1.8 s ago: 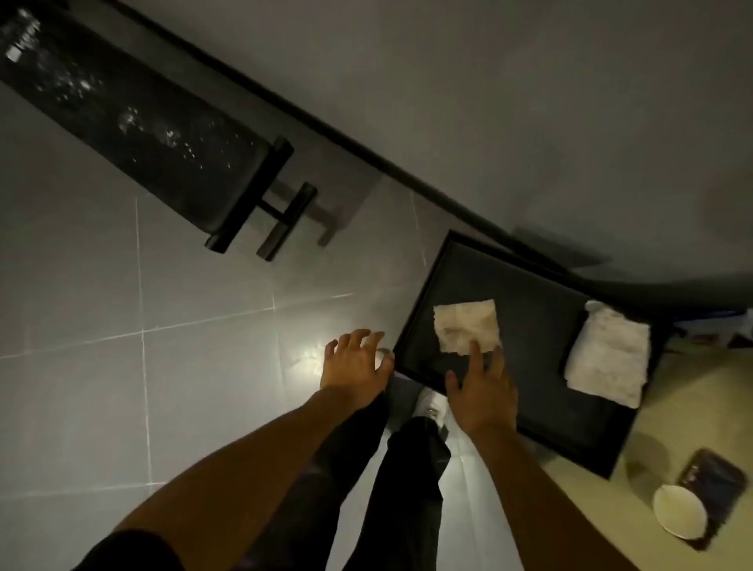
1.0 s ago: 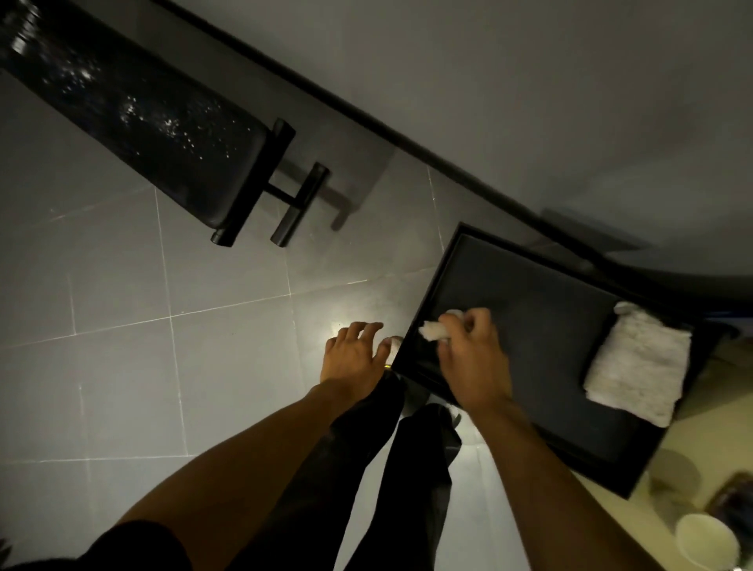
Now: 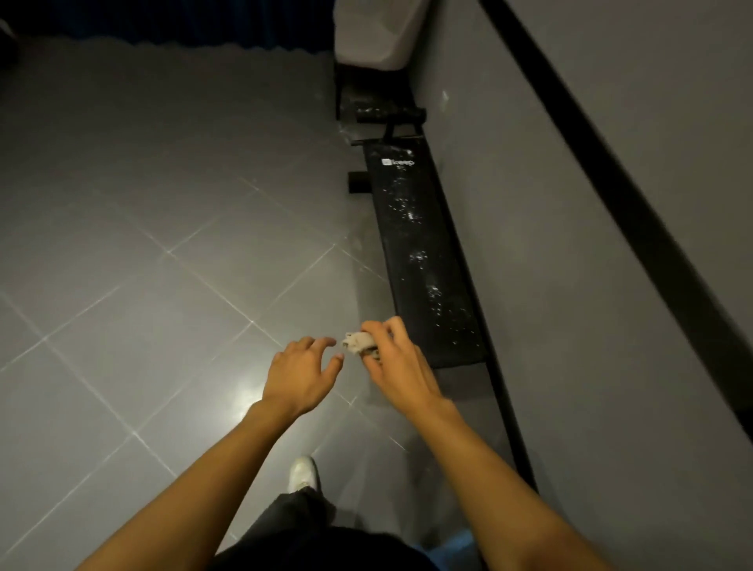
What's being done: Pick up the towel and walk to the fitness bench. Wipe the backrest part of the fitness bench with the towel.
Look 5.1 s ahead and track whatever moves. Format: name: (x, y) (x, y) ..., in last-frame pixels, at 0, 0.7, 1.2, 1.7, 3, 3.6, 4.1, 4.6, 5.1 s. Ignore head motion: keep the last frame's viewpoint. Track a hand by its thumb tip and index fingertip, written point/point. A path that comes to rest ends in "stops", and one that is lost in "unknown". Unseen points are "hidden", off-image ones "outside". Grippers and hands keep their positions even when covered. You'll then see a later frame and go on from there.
small off-white towel: (362, 344) (332, 177) (323, 92) (334, 50) (380, 111) (372, 117) (370, 115) (376, 114) (376, 113)
left hand: (341, 352)/(332, 340) (293, 189)/(290, 195) (293, 103)/(296, 113) (315, 71)/(319, 74) (360, 124)/(379, 112) stops
right hand: (360, 355)/(362, 331) (326, 185)/(332, 176) (323, 99)/(328, 92) (331, 54)/(340, 53) (377, 110)/(383, 112) (370, 115)/(374, 110) (368, 114)/(371, 111) (373, 109)/(376, 108) (372, 108)/(375, 107)

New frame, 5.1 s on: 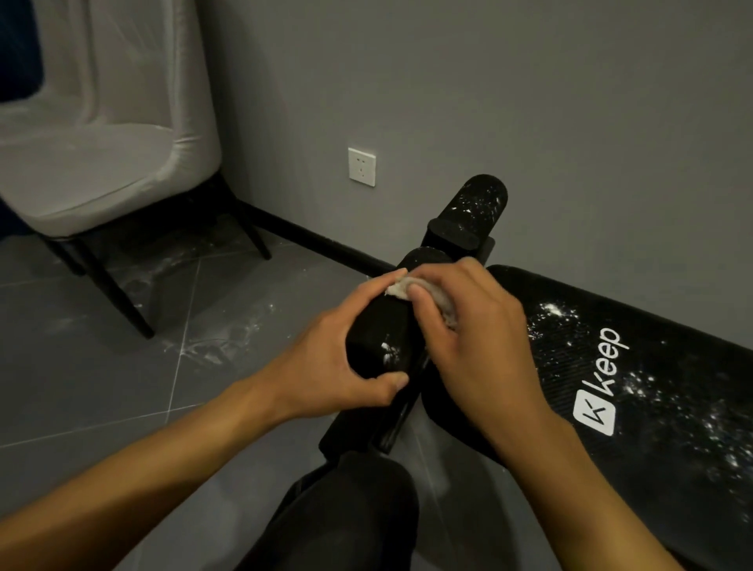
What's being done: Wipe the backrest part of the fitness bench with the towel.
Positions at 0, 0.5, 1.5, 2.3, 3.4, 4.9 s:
small off-white towel: (427, 294) (435, 367) (438, 373) (450, 286) (448, 241) (460, 313)
left hand: (403, 378)/(407, 272) (409, 386)/(402, 269) (405, 382)/(401, 272) (417, 354)/(408, 260) (418, 345)/(412, 245) (418, 342)/(400, 254)
right hand: (415, 290)/(411, 274) (405, 364)/(401, 341) (419, 358)/(416, 342) (436, 285)/(432, 266) (434, 237)/(433, 227) (444, 307)/(442, 295)

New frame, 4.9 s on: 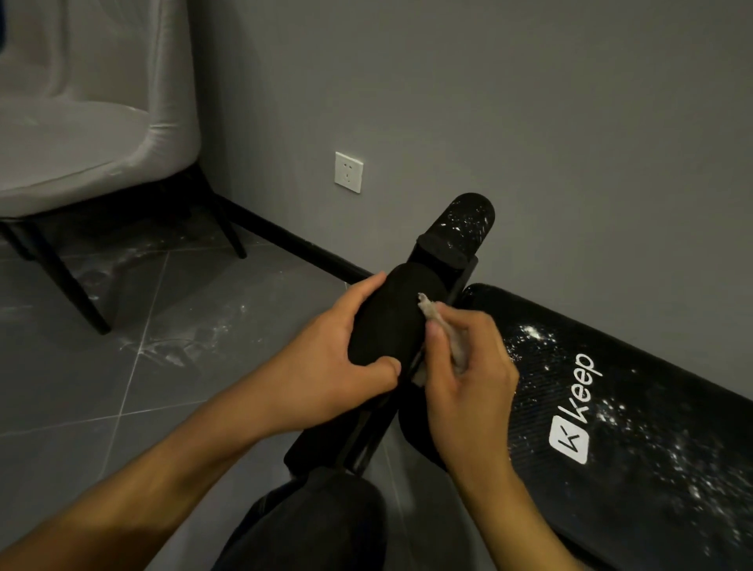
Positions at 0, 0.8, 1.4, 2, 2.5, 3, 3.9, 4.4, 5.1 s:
small off-white towel: (447, 334) (419, 260) (445, 280) (428, 328) (458, 320) (476, 255) (462, 265) (491, 246) (482, 240)
left hand: (403, 363)/(388, 268) (399, 367)/(390, 269) (414, 387)/(401, 267) (414, 373)/(400, 276) (441, 280)/(420, 247) (456, 296)/(443, 225) (455, 298)/(439, 224) (451, 297)/(442, 226) (458, 294)/(450, 227)
right hand: (431, 327)/(429, 314) (403, 251)/(404, 244) (434, 270)/(425, 266) (417, 312)/(417, 299) (446, 307)/(449, 289) (463, 247)/(456, 236) (442, 255)/(436, 242) (480, 232)/(478, 221) (474, 230)/(463, 219)

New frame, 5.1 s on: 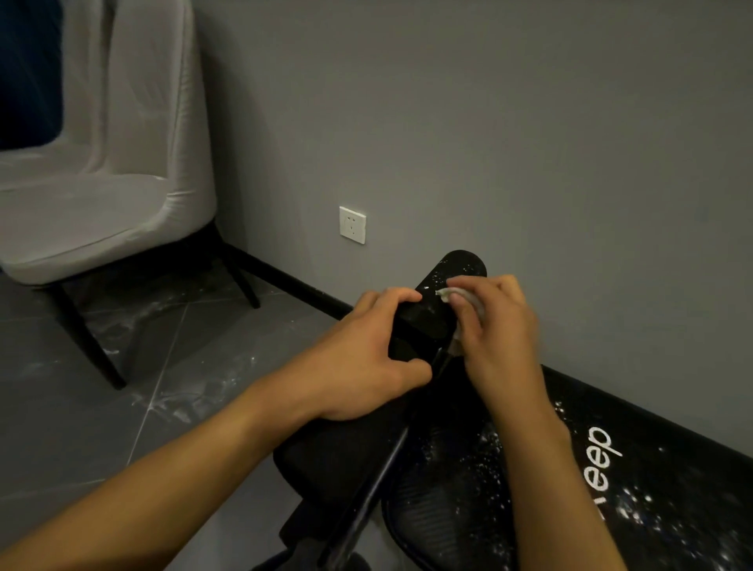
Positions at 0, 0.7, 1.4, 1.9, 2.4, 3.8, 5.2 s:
small off-white towel: (465, 304) (459, 300) (461, 321) (435, 286) (445, 284) (478, 343) (492, 295)
left hand: (431, 372)/(427, 293) (433, 367)/(427, 291) (432, 368)/(430, 295) (432, 366)/(427, 290) (431, 365)/(426, 286) (429, 362)/(424, 290) (430, 356)/(427, 288)
right hand: (455, 293)/(444, 282) (442, 293)/(433, 283) (433, 297)/(425, 295) (425, 274)/(418, 276) (426, 276)/(417, 273) (443, 308)/(442, 308) (481, 274)/(479, 270)

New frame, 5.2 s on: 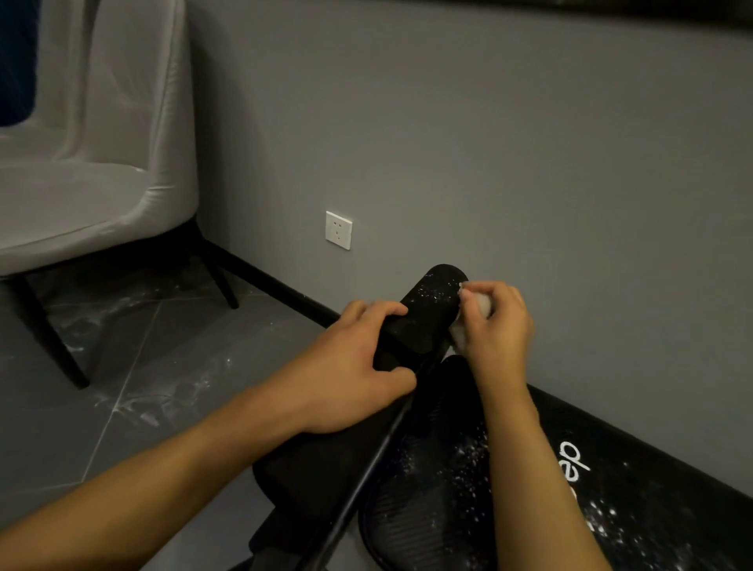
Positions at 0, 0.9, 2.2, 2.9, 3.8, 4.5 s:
small off-white towel: (475, 311) (466, 312) (448, 285) (435, 291) (430, 279) (434, 314)
right hand: (465, 290)/(464, 287) (445, 299)/(446, 287) (431, 266)/(430, 263) (410, 289)/(407, 282) (428, 276)/(422, 277) (418, 308)/(409, 299)

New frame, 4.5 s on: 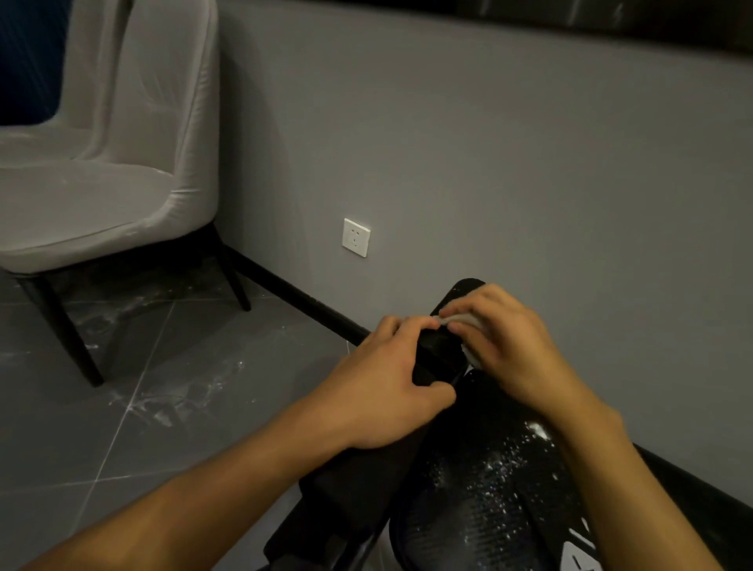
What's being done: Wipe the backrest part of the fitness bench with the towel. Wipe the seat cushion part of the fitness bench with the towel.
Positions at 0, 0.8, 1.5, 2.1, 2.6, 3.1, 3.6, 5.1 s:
small off-white towel: (467, 330) (470, 313) (525, 426) (430, 481) outside outside outside (481, 554)
left hand: (455, 388)/(447, 321) (447, 386)/(444, 313) (449, 385)/(445, 322) (446, 409)/(449, 349) (399, 514)/(436, 432) (389, 523)/(422, 456) (393, 517)/(419, 454) outside
right hand: (451, 323)/(442, 313) (462, 289)/(454, 292) (514, 401)/(503, 391) (427, 474)/(431, 459) (422, 514)/(405, 498) (411, 547)/(407, 527) (494, 562)/(492, 551) (478, 533)/(473, 505)

